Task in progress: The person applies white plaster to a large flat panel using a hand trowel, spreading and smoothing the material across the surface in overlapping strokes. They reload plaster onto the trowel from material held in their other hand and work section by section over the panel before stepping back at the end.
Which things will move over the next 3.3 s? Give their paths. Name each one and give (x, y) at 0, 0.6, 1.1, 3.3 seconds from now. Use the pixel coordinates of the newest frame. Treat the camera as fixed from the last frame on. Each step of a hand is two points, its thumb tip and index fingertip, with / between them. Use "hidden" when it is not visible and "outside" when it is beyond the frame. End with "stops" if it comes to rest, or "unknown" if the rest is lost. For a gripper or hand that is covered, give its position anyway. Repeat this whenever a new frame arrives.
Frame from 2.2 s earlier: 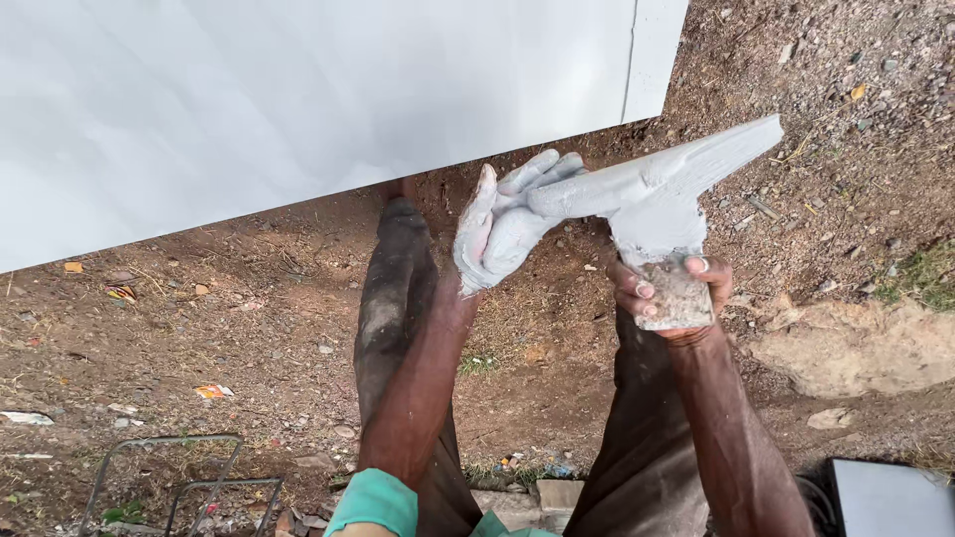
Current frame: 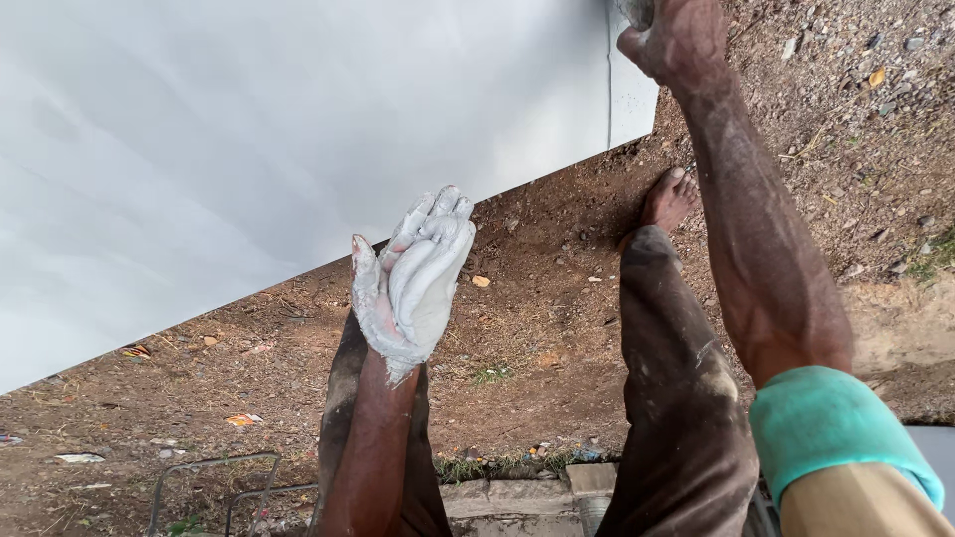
plaster-coated hand trowel: (634, 10) (682, 255) (533, 299) hidden
left hand: (350, 242)/(428, 204) (444, 239)/(516, 224) (400, 268)/(468, 210) (373, 249)/(455, 207)
right hand: (624, 31)/outside (714, 315)/(659, 267) (551, 362)/(538, 293) unknown

